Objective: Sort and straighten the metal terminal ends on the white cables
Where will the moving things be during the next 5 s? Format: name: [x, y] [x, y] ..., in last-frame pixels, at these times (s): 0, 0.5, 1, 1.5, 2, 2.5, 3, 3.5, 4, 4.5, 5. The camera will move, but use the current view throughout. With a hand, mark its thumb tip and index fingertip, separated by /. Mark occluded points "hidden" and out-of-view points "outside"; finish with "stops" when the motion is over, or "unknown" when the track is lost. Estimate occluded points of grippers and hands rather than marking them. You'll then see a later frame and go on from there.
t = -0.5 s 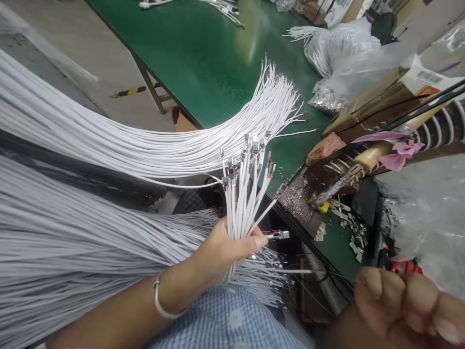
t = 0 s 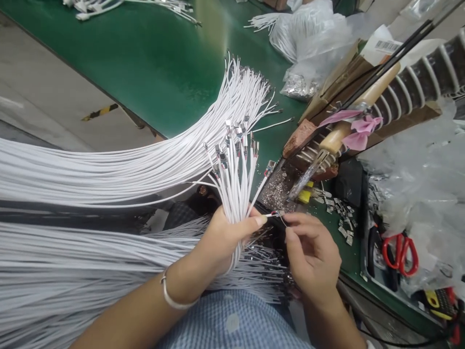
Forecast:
bunch of white cables with metal connectors: [235, 186] [244, 177] [245, 173] [246, 171] [245, 174] [239, 215] [231, 243] [224, 229] [230, 216] [238, 189] [251, 173]
thin solder wire: [284, 224] [286, 220] [289, 219] [288, 219] [285, 222] [273, 256] [274, 235] [262, 242] [269, 240] [272, 233] [287, 221]
left hand: [266, 218]/[259, 222] [272, 211]/[265, 217] [273, 207]/[265, 214] [275, 206]/[266, 213] [271, 209]/[264, 215] [259, 244]/[251, 254] [243, 275]/[241, 290] [242, 259]/[239, 255] [250, 255]/[241, 263] [259, 223]/[251, 231] [270, 211]/[264, 216]
right hand: [288, 236]/[290, 235] [287, 233]/[289, 228] [289, 234]/[293, 230] [289, 232]/[293, 231] [287, 235]/[291, 234] [288, 265]/[285, 265] [271, 249]/[268, 231] [264, 253]/[261, 254] [268, 253]/[272, 261] [281, 248]/[279, 245] [289, 239]/[291, 234]

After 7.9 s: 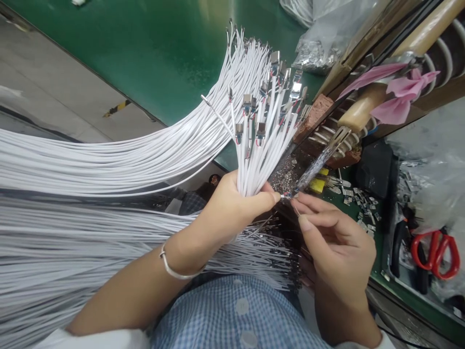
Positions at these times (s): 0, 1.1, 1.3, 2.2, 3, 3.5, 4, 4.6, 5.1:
bunch of white cables with metal connectors: [259, 150] [245, 196] [237, 206] [229, 228] [231, 227] [233, 225] [229, 222] [234, 231] [232, 231]
thin solder wire: [296, 209] [291, 235] [282, 257] [289, 282] hidden hidden hidden hidden hidden
left hand: [278, 196]/[272, 204] [266, 228]/[261, 236] [259, 238]/[255, 241] [239, 254]/[241, 257] [245, 250]/[249, 241] [249, 248]/[253, 232] [245, 243]/[244, 240] [248, 248]/[248, 269] [249, 251]/[246, 259]
right hand: [300, 225]/[302, 221] [298, 252]/[298, 252] [293, 262]/[291, 263] [290, 257]/[277, 256] [258, 233]/[252, 237] [257, 236]/[254, 235] [268, 229]/[270, 249] [246, 238]/[245, 241] [254, 228]/[254, 237]

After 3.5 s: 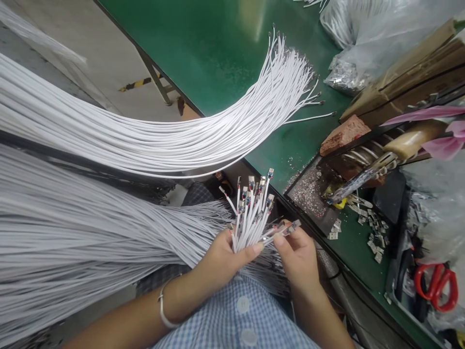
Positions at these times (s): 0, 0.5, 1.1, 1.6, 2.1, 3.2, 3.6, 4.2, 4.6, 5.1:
bunch of white cables with metal connectors: [250, 222] [246, 218] [250, 228] [249, 228] [241, 223] [235, 210] [240, 227] [242, 224] [245, 228] [250, 227]
left hand: [264, 247]/[267, 232] [261, 242]/[259, 239] [264, 247]/[261, 268] [266, 250]/[259, 257] [257, 239]/[255, 248] [250, 251]/[244, 221] [255, 276]/[268, 271] [256, 252]/[251, 274] [256, 261]/[255, 275] [256, 252]/[258, 249]
right hand: [273, 237]/[269, 236] [285, 232]/[284, 252] [262, 237]/[260, 240] [272, 229]/[270, 238] [272, 235]/[272, 244] [216, 261]/[207, 256] [220, 282]/[212, 277] [270, 248]/[264, 255] [260, 237]/[259, 237] [263, 235]/[261, 238]

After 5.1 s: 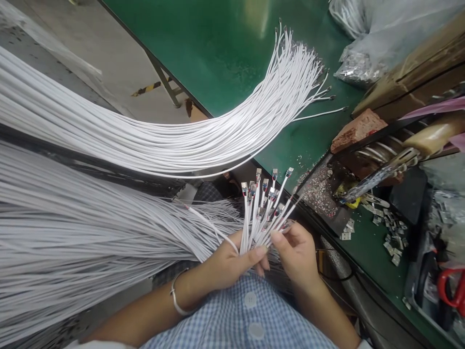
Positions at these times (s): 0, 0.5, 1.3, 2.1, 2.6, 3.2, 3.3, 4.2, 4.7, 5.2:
bunch of white cables with metal connectors: [259, 225] [261, 225] [256, 225] [253, 220] [254, 226] [253, 225] [253, 224] [247, 219] [247, 225] [245, 222]
left hand: [265, 250]/[267, 247] [265, 253]/[262, 251] [263, 251]/[262, 250] [261, 242]/[263, 241] [264, 247]/[262, 242] [264, 245]/[260, 246] [264, 243]/[261, 245] [258, 235]/[260, 231] [261, 247]/[265, 231] [261, 240]/[257, 249]
right hand: [273, 233]/[271, 236] [277, 228]/[274, 225] [283, 225]/[275, 232] [281, 232]/[274, 246] [265, 235]/[267, 236] [273, 230]/[272, 231] [275, 229]/[273, 233] [280, 229]/[278, 238] [269, 234]/[266, 229] [270, 233]/[272, 242]

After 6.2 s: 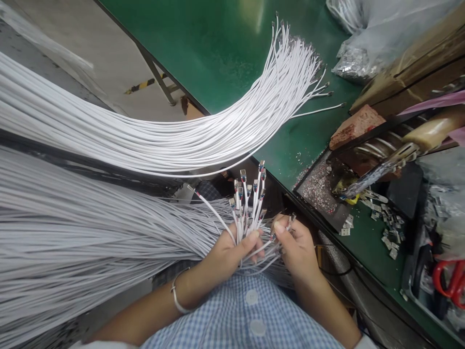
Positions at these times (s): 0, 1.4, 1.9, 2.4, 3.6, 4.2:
bunch of white cables with metal connectors: [248, 218] [278, 193] [292, 182] [293, 180] [266, 221] [264, 227]
left hand: [259, 235]/[261, 239] [301, 223]/[291, 229] [314, 209]/[304, 217] [318, 204]/[308, 212] [275, 240]/[269, 246] [272, 246]/[268, 255]
right hand: [276, 225]/[278, 239] [367, 244]/[350, 231] [331, 221]/[339, 219] [332, 218]/[337, 217] [288, 240]/[285, 221] [286, 232]/[286, 240]

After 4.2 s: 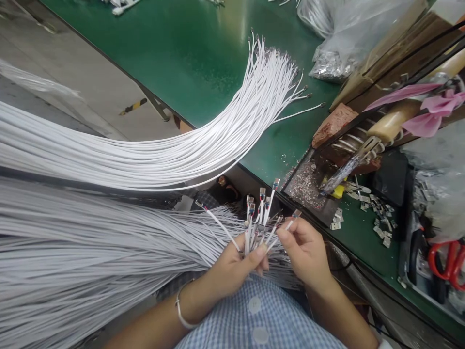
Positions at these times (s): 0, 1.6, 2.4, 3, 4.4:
bunch of white cables with metal connectors: [259, 231] [256, 228] [235, 214] [232, 214] [241, 219]
left hand: [267, 248]/[265, 258] [262, 244]/[263, 259] [245, 218]/[250, 229] [241, 219]/[247, 229] [255, 234]/[251, 223]
right hand: [279, 234]/[281, 241] [275, 232]/[279, 244] [397, 332]/[378, 306] [263, 250]/[251, 244] [256, 255]/[266, 262]

